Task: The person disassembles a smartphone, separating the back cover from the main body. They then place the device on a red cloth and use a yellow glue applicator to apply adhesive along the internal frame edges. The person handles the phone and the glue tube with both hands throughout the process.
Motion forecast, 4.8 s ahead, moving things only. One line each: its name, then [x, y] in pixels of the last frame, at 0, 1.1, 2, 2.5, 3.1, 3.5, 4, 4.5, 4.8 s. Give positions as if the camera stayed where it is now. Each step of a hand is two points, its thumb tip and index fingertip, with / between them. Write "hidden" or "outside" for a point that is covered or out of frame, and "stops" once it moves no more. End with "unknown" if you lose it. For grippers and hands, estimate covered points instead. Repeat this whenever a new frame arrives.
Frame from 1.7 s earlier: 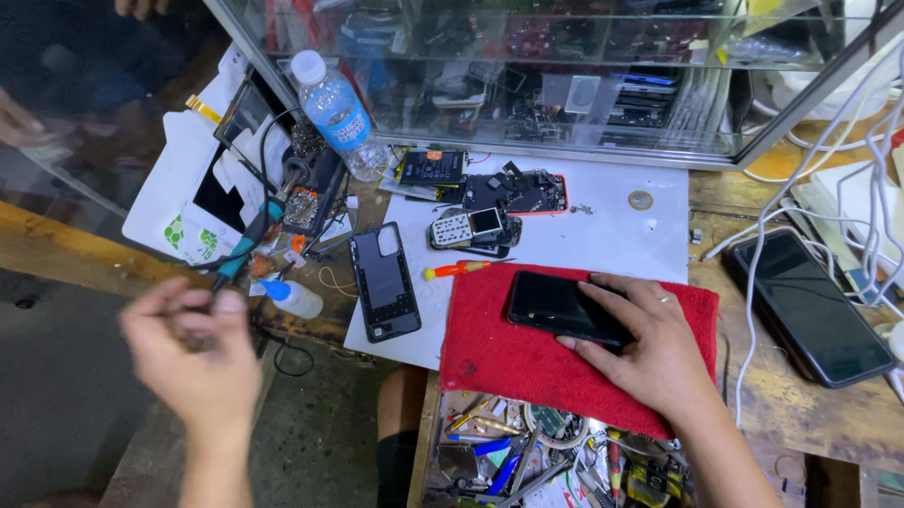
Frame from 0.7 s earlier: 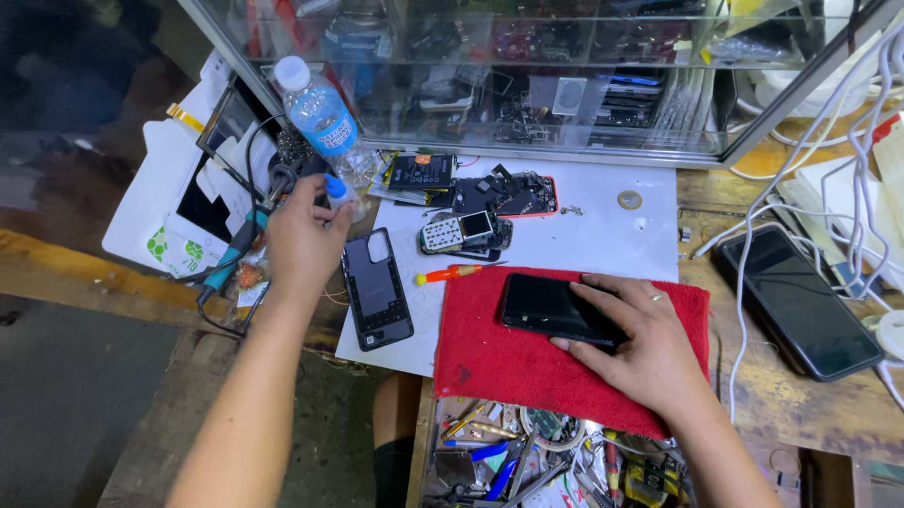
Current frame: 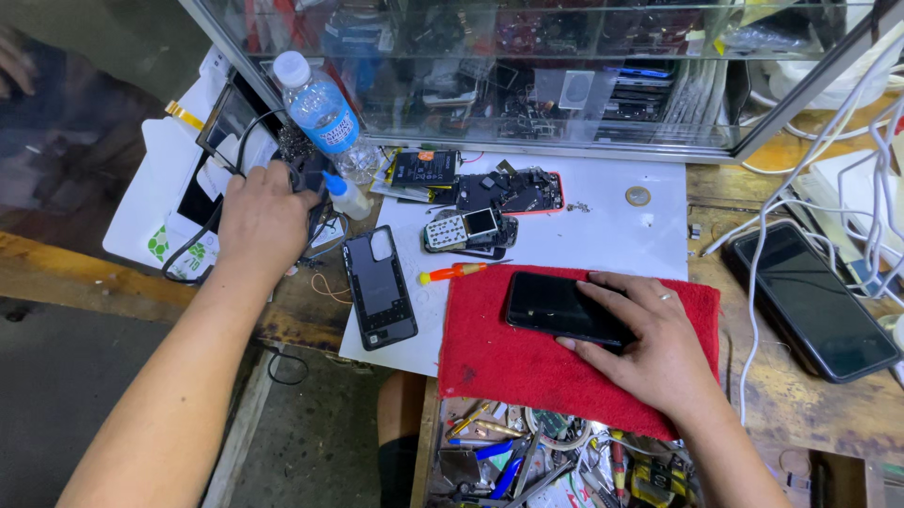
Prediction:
black smartphone body: [568, 309] [571, 312] [572, 313] [572, 314] [573, 315] [574, 316] [574, 316] [586, 316] [590, 318]
left hand: [300, 207]/[315, 202] [294, 220]/[295, 216] [296, 214]/[297, 208] [308, 212]/[306, 212] [289, 190]/[287, 194] [285, 204]/[276, 204] [326, 243]/[332, 227] [527, 344]/[536, 332] [536, 328]/[533, 315]
right hand: [573, 344]/[585, 287] [575, 346]/[586, 287] [576, 347]/[587, 288] [575, 349]/[587, 289] [575, 349]/[586, 290] [575, 349]/[587, 289] [576, 348]/[590, 296] [589, 345]/[602, 312] [590, 344]/[605, 314]

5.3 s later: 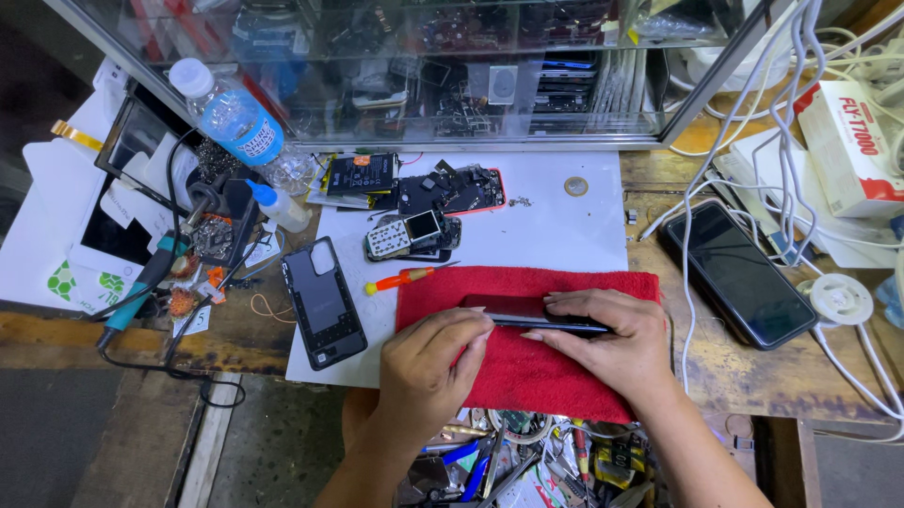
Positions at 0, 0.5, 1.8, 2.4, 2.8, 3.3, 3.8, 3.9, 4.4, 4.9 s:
black smartphone body: [538, 312] [540, 312] [537, 311] [524, 319] [525, 302] [516, 307] stops
metal SIM ejector pin: [492, 323] hidden [393, 312] [408, 307] [417, 304] stops
left hand: [482, 335]/[481, 323] [492, 340]/[493, 327] [412, 294]/[410, 287] [468, 312]/[466, 288] [460, 325]/[454, 302] [462, 323]/[455, 309] [466, 322]/[457, 308] [466, 320]/[457, 306] stops
right hand: [538, 335]/[553, 304] [539, 336]/[555, 305] [539, 334]/[553, 304] [534, 365]/[537, 298] [528, 351]/[541, 264] [522, 354]/[539, 271] [519, 360]/[541, 276] stops

